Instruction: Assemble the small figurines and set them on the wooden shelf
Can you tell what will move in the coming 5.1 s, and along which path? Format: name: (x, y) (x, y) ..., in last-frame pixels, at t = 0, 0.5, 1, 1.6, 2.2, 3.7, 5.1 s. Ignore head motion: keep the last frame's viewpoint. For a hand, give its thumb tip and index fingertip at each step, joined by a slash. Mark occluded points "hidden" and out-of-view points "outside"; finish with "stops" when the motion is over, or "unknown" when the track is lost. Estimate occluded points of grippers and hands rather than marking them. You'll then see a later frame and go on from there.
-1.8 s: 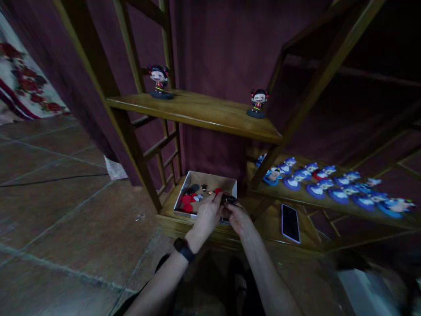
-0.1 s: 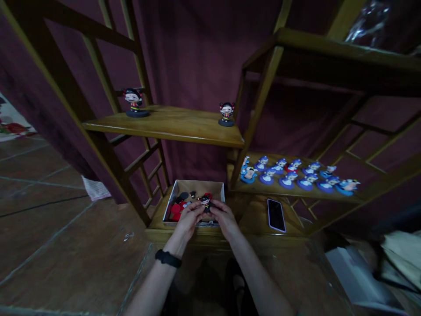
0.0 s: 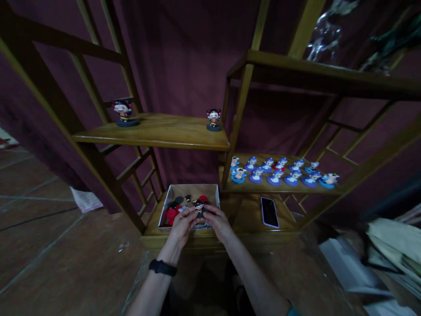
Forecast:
small black-haired doll figurine: (199, 209) (207, 243) (204, 266) (211, 262) (214, 268) (207, 269) (203, 272)
left hand: (199, 212)/(197, 208) (212, 254)/(210, 245) (210, 283)/(209, 269) (209, 277)/(210, 258) (213, 283)/(210, 259) (209, 277)/(210, 270) (203, 278)/(201, 267)
right hand: (204, 213)/(204, 206) (216, 252)/(214, 239) (214, 279)/(211, 263) (216, 273)/(217, 258) (217, 277)/(219, 264) (214, 278)/(213, 262) (212, 283)/(211, 267)

